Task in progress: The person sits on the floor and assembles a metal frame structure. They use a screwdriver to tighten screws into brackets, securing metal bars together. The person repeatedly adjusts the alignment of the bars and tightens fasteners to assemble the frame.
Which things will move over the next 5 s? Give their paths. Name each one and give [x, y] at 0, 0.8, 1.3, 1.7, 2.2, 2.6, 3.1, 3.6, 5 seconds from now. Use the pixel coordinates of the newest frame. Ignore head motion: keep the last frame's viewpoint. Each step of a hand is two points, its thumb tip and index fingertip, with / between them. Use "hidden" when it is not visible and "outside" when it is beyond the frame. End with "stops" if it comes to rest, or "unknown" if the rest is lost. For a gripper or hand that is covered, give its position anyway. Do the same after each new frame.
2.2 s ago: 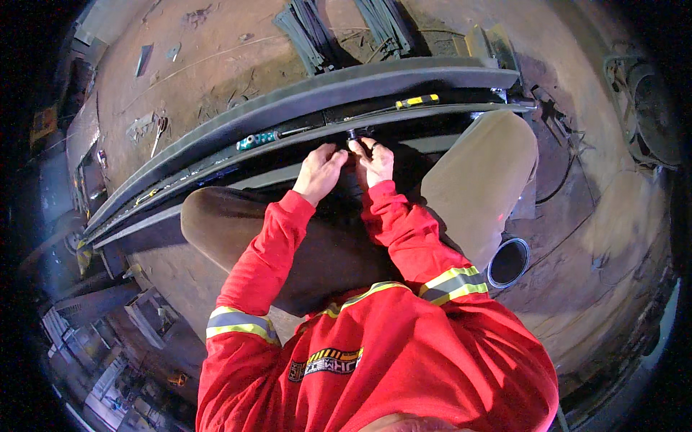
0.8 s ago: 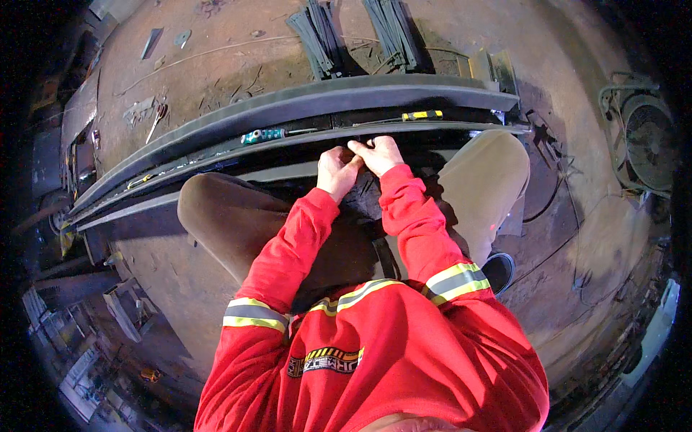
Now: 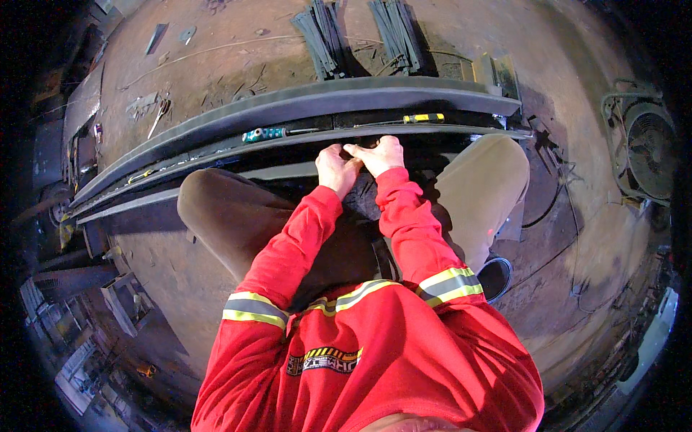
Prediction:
left hand: [359, 155]/[349, 157] [363, 153]/[352, 155] [358, 154]/[352, 156] [361, 154]/[365, 162] [361, 156]/[354, 156] [358, 157]/[355, 161] [361, 157]/[365, 159] [363, 160]/[352, 159] [359, 153]/[351, 155]

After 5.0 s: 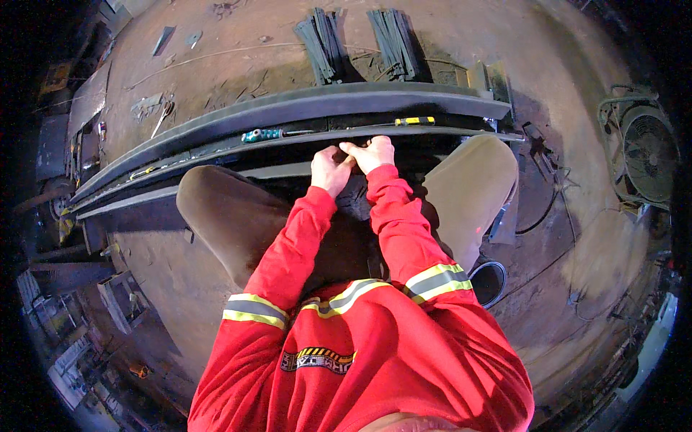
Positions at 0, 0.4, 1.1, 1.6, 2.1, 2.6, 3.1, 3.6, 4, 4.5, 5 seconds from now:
yellow and black screwdriver: [397, 122] [397, 122] [397, 122] [397, 122] [397, 122] [325, 137] [247, 161] [295, 158] [297, 160] [296, 159] [304, 161]
left hand: [353, 156]/[346, 158] [350, 155]/[354, 163] [352, 157]/[348, 162] [348, 159]/[343, 164] [417, 119]/[436, 116] [421, 112]/[435, 109] [218, 149]/[227, 142] [268, 159]/[275, 155] [270, 161]/[278, 157] [269, 162]/[277, 158] [283, 170]/[286, 159]
right hand: [342, 146]/[362, 150] [344, 147]/[354, 149] [343, 148]/[357, 148] [343, 150]/[352, 153] [336, 157]/[344, 148] [338, 157]/[346, 146] [350, 149]/[350, 150] stops

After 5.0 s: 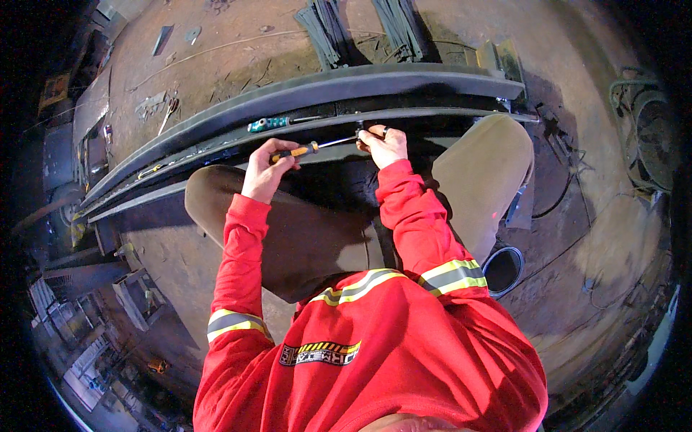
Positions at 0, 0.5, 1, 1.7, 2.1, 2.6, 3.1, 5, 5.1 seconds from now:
yellow and black screwdriver: [313, 148] [327, 146] [391, 134] [284, 141] [312, 145] [317, 143] [313, 140] stops
left hand: [291, 158]/[294, 147] [314, 160]/[316, 138] [428, 140]/[431, 126] [260, 138]/[249, 140] [287, 139]/[278, 143] [293, 136]/[294, 140] [293, 133]/[290, 140] [294, 136]/[278, 135] [295, 137]/[279, 135]
right hand: [360, 133]/[360, 136] [360, 134]/[362, 128] [350, 138]/[356, 129] [366, 131]/[368, 130] [371, 131]/[374, 130] [368, 132]/[372, 131] stops

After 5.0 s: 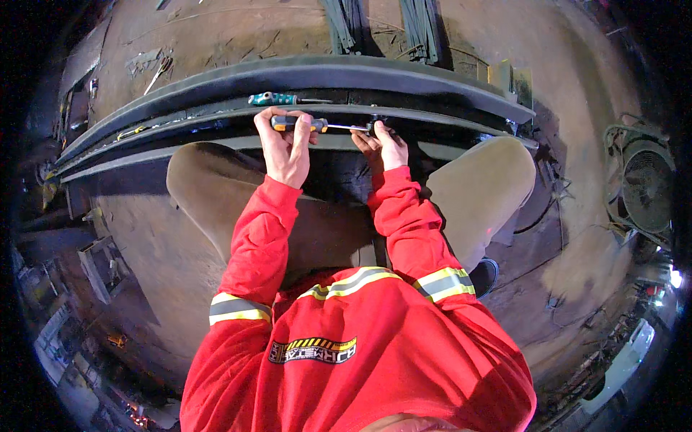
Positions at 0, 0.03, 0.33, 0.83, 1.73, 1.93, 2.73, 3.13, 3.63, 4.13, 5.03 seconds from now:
yellow and black screwdriver: [321, 126] [322, 125] [356, 147] [360, 144] [420, 143] [450, 148] [318, 126] [320, 128] [323, 125] [320, 124] [335, 140]
left hand: [305, 117]/[288, 113] [306, 118]/[289, 113] [361, 150]/[353, 142] [358, 152]/[358, 137] [459, 162]/[460, 154] [490, 161]/[496, 149] [290, 113]/[281, 117] [292, 117]/[288, 121] [299, 116]/[290, 130] [313, 133]/[310, 115] [332, 147]/[324, 136]
right hand: [379, 122]/[374, 125] [379, 122]/[375, 125] [377, 123]/[374, 126] [377, 124]/[377, 127] [363, 129]/[361, 127] [365, 129]/[366, 125] [382, 125]/[382, 125] stops

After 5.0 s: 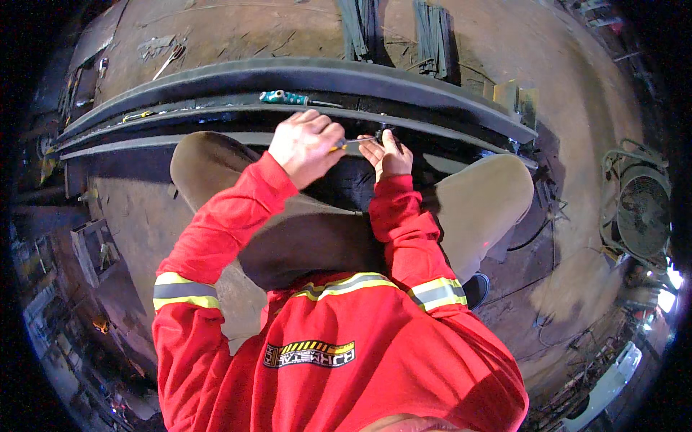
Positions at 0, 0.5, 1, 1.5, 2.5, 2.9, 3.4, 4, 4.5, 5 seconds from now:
yellow and black screwdriver: [343, 144] [387, 155] [428, 149] [456, 154] [322, 131] [322, 132] [320, 131] [321, 130] [393, 113] [436, 118]
small black knob fitting with bolt: [382, 133] [378, 134] [373, 135] [375, 131] [384, 136] [380, 134] [377, 134] [374, 134] [368, 132] [367, 131]
left hand: [338, 150]/[333, 139] [403, 147]/[409, 137] [479, 165]/[472, 154] [479, 170]/[474, 152] [300, 115]/[293, 120] [301, 117]/[295, 123] [300, 123]/[293, 124] [309, 119]/[289, 121] [390, 102]/[385, 84] [443, 124]/[450, 108]
right hand: [388, 130]/[381, 134] [387, 134]/[384, 134] [369, 134]/[363, 133] [368, 132]/[363, 132] [389, 135]/[387, 138] [378, 143]/[386, 135] [374, 141]/[381, 135] [372, 140]/[379, 134] [364, 137]/[372, 131] [360, 135]/[368, 130]

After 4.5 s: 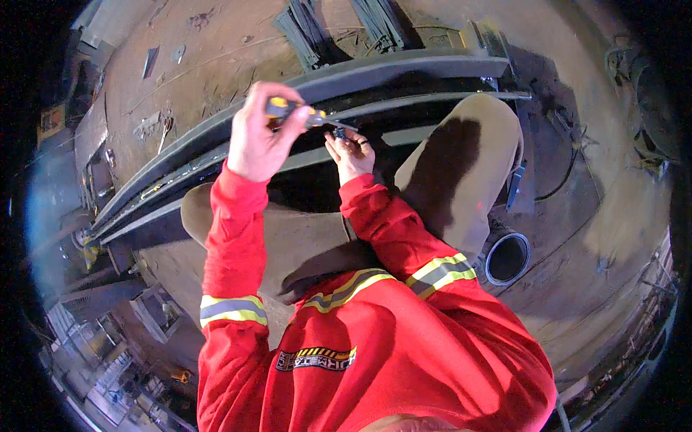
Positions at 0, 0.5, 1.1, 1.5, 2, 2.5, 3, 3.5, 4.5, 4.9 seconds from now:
yellow and black screwdriver: [311, 116] [365, 96] [411, 114] [413, 119] [362, 109] [285, 102] [298, 148] stops
left hand: [303, 107]/[291, 96] [376, 99]/[374, 80] [414, 120]/[428, 109] [412, 125]/[430, 116] [431, 118]/[429, 112] [276, 83]/[257, 72] [276, 145]/[266, 150] [279, 144]/[271, 149] stops
right hand: [336, 139]/[343, 130] [332, 138]/[339, 130] [330, 141]/[344, 136] [338, 140]/[342, 139] [328, 135]/[332, 129] [341, 136]/[343, 130] [353, 136]/[352, 131] stops

